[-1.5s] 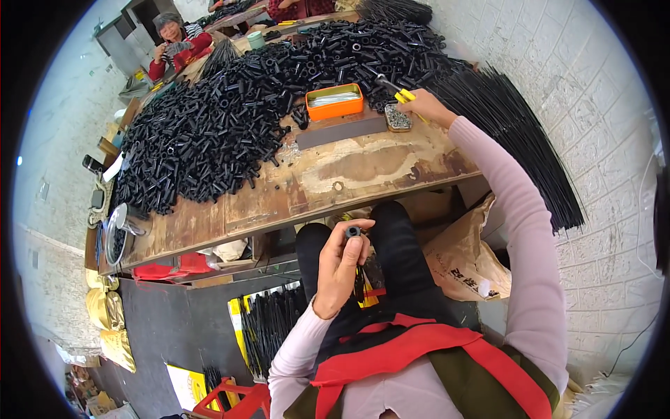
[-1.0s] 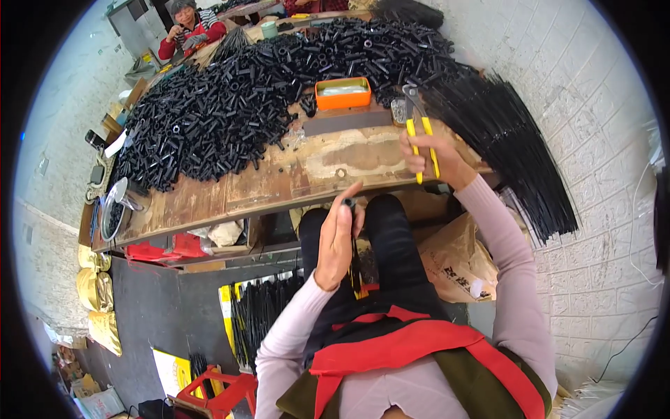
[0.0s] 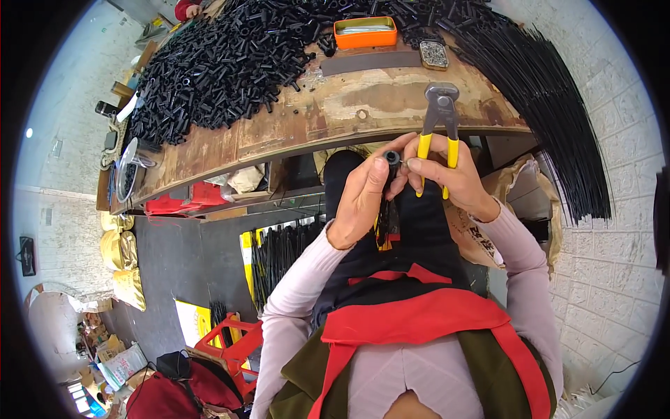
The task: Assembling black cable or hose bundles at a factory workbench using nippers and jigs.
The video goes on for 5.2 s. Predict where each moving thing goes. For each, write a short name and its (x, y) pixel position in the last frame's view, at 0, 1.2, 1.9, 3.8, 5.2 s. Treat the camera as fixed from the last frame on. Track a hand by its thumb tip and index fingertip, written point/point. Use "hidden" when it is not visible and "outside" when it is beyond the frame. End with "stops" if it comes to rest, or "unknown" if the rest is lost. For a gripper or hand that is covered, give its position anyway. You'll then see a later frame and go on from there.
yellow-handled nippers: (440, 133) (415, 134) (434, 191) (442, 88) (448, 95)
black rib bundle with plastic hub: (388, 204) (379, 200) (383, 205) (226, 273) hidden
left hand: (380, 155)/(409, 140) (363, 150)/(392, 131) (369, 154)/(399, 166) (156, 193)/(172, 200) (348, 164)/(363, 170)
right hand: (414, 164)/(404, 162) (395, 155)/(393, 151) (433, 200)/(419, 180) (450, 94)/(444, 77) (557, 107)/(558, 109)

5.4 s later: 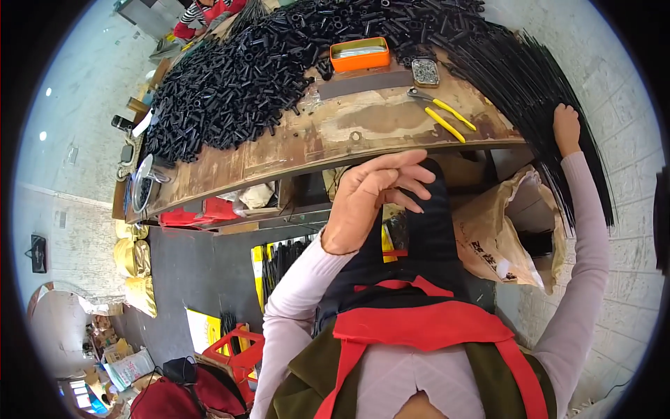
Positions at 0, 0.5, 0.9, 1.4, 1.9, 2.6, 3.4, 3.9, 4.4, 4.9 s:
bunch of thin black ribs: hidden hidden hidden (578, 66) outside (272, 124) (333, 148) (333, 122) (304, 115) (327, 122)
left hand: (390, 173)/(417, 159) (366, 209)/(385, 181) (382, 212)/(401, 197) (406, 213)/(423, 202) (403, 150)/(418, 137) (296, 159)/(313, 157) (352, 178)/(361, 150) (344, 142)/(357, 124) (311, 122)/(329, 108) (339, 122)/(351, 116)
right hand: (562, 110)/(562, 111) (554, 108)/(559, 105) (561, 108)/(562, 103) (573, 70)/(580, 77) outside outside (430, 88)/(415, 90) (491, 36)/(476, 38) (461, 40)/(449, 46) (391, 38)/(370, 45)

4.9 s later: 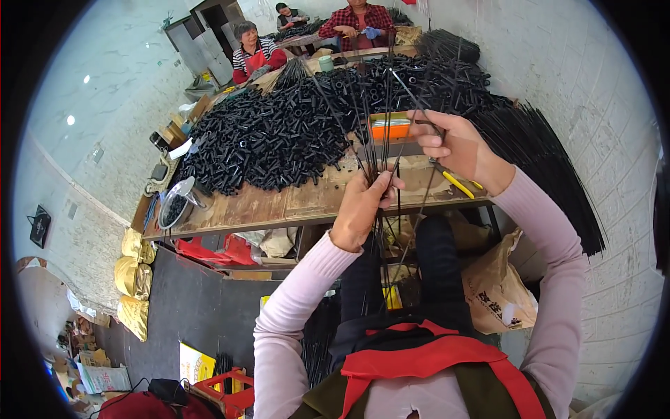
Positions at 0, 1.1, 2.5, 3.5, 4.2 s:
bunch of thin black ribs: (377, 173) (408, 189) (400, 164) (385, 177) (382, 161)
left hand: (386, 174)/(394, 171) (412, 188)/(434, 189) (379, 165)/(409, 166) (382, 183)/(385, 173) (392, 200)/(397, 170)
right hand: (426, 114)/(411, 118) (399, 85)/(375, 103) (392, 155)/(380, 150) (382, 217)/(376, 206) (393, 124)/(393, 124)

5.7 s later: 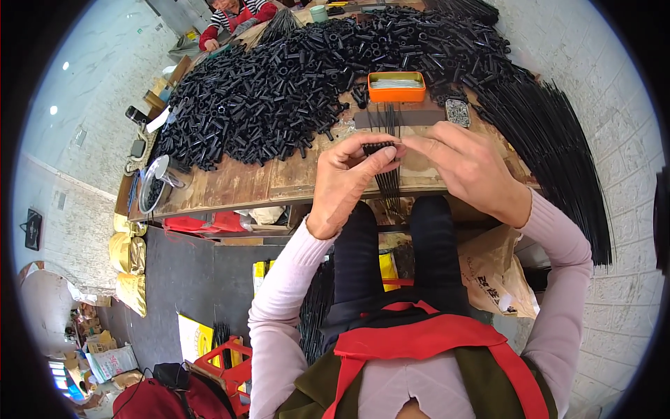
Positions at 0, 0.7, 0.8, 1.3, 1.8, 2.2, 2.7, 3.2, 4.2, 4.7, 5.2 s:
bunch of thin black ribs: (387, 178) (388, 182) (387, 182) (387, 184) (385, 183) (389, 185) (393, 166) stops
thin silver wire: (403, 145) (399, 148) (397, 145) (397, 146) (400, 145) (386, 152) (400, 211) (400, 229) (380, 225) (382, 224) (398, 215)
thin silver wire: hidden hidden hidden hidden hidden hidden hidden (388, 79) (397, 109) (395, 110) (391, 108)
left hand: (390, 153)/(397, 141) (388, 157)/(393, 142) (388, 156)/(393, 141) (390, 156)/(394, 142) (387, 156)/(394, 141) (391, 206)/(393, 163) (393, 205)/(409, 164) (385, 189)/(409, 164) (389, 193)/(409, 163) (394, 198)/(409, 165) (384, 194)/(409, 162)
right hand: (439, 160)/(411, 140) (429, 167)/(411, 142) (430, 166)/(408, 139) (434, 160)/(411, 137) (449, 152)/(426, 133) (449, 124)/(438, 116) (405, 87)/(404, 85) (403, 81)/(402, 81) (421, 117)/(408, 108) (408, 108)/(405, 106) (406, 106)/(403, 103)

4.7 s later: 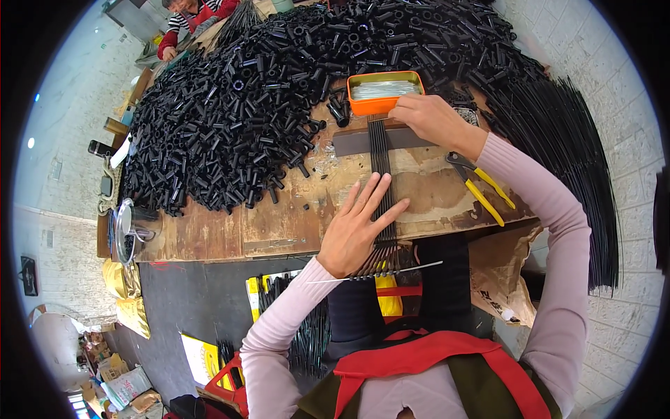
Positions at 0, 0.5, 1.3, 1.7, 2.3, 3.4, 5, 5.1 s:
bunch of thin black ribs: (383, 204) (383, 200) (384, 247) (385, 249) hidden (386, 249) (453, 289) (456, 297)
thin silver wire: (377, 274) (396, 263) (376, 361) (376, 363) hidden (377, 368) hidden hidden
thin silver wire: (385, 123) (380, 119) (375, 131) (375, 133) hidden (374, 133) (443, 373) (444, 377)
thin silver wire: hidden hidden hidden (372, 92) (383, 127) (375, 126) (442, 378) (442, 382)
left hand: (389, 239)/(407, 199) (378, 234)/(407, 197) (375, 240)/(408, 213) (373, 241)/(407, 214) unknown
right hand: (402, 119)/(398, 116) (399, 116)/(396, 111) (383, 82)/(383, 83) (393, 97)/(391, 95) (408, 127)/(393, 122) (391, 124)/(383, 119) (550, 148)/(457, 154) (567, 186)/(464, 184)

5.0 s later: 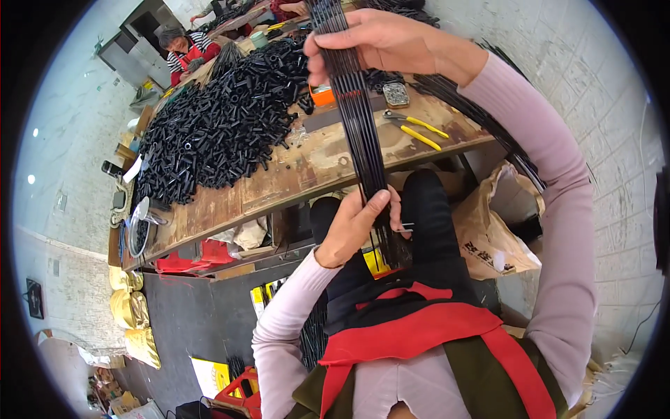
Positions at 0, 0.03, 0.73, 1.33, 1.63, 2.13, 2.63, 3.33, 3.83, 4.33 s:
bunch of thin black ribs: (359, 131) (360, 131) (382, 183) (364, 209) (363, 202) (363, 201) (367, 199) (363, 213) (392, 296) (393, 298)
thin silver wire: (396, 224) (397, 226) (387, 236) (352, 181) (354, 186) (358, 195) hidden hidden (347, 233) (351, 231)
thin silver wire: (398, 230) (399, 233) (388, 241) (351, 176) (353, 181) (356, 189) hidden hidden (345, 226) (349, 226)
black plastic tube sleeve: hidden hidden hidden hidden hidden hidden hidden (329, 145) (290, 241) (303, 243)
left hand: (384, 187)/(396, 201) (386, 191)/(396, 203) (393, 188)/(385, 162) (373, 264)/(368, 253) (325, 194)/(329, 188) (282, 92)/(279, 91) (289, 115)/(280, 109) (353, 153)/(356, 152) (300, 220)/(305, 213) (308, 221)/(313, 213)
right hand: (320, 34)/(311, 54) (320, 35)/(311, 56) (361, 66)/(360, 106) (364, 211)/(354, 212) (359, 203)/(356, 198) (361, 208)/(355, 207) (363, 205)/(358, 202) (380, 194)/(353, 209) (356, 260)/(353, 258) (357, 259)/(358, 262)

